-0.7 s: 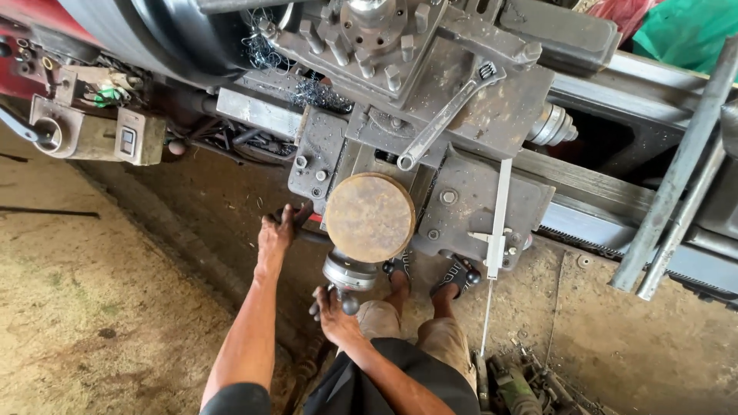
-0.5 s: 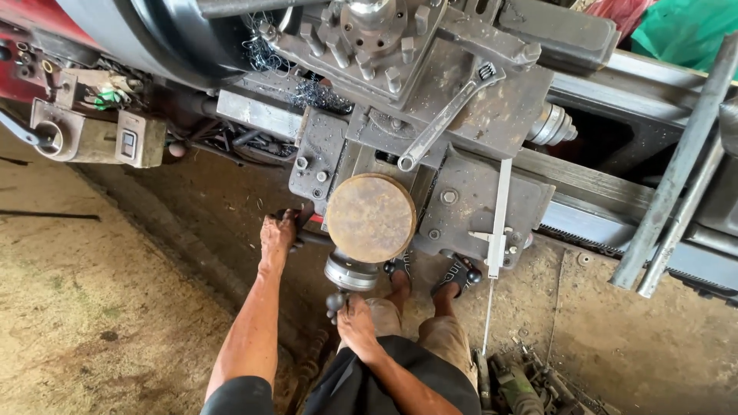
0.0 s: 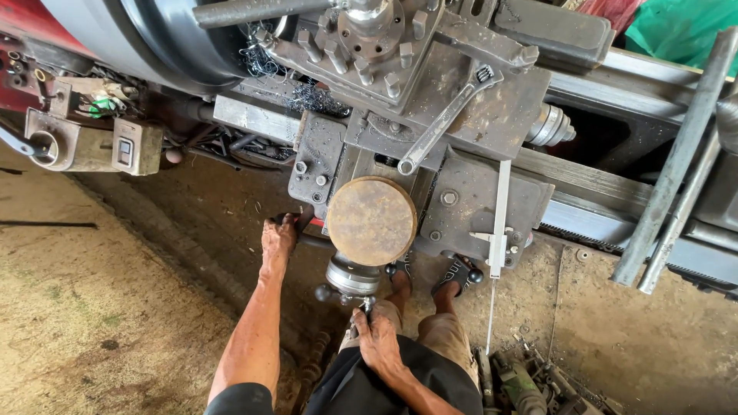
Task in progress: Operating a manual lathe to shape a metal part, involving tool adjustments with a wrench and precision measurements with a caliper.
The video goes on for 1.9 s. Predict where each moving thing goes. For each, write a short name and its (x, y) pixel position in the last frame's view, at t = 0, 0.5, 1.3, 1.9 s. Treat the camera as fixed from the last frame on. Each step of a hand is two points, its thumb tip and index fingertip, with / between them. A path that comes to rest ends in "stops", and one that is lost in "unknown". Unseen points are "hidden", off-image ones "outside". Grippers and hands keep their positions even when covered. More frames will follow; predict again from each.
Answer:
left hand: (289, 214)/(287, 218) (294, 222)/(298, 216) (287, 228)/(297, 222) (283, 229)/(297, 227)
right hand: (357, 309)/(364, 328) (300, 305)/(298, 332) (310, 289)/(322, 297) (306, 303)/(323, 320)

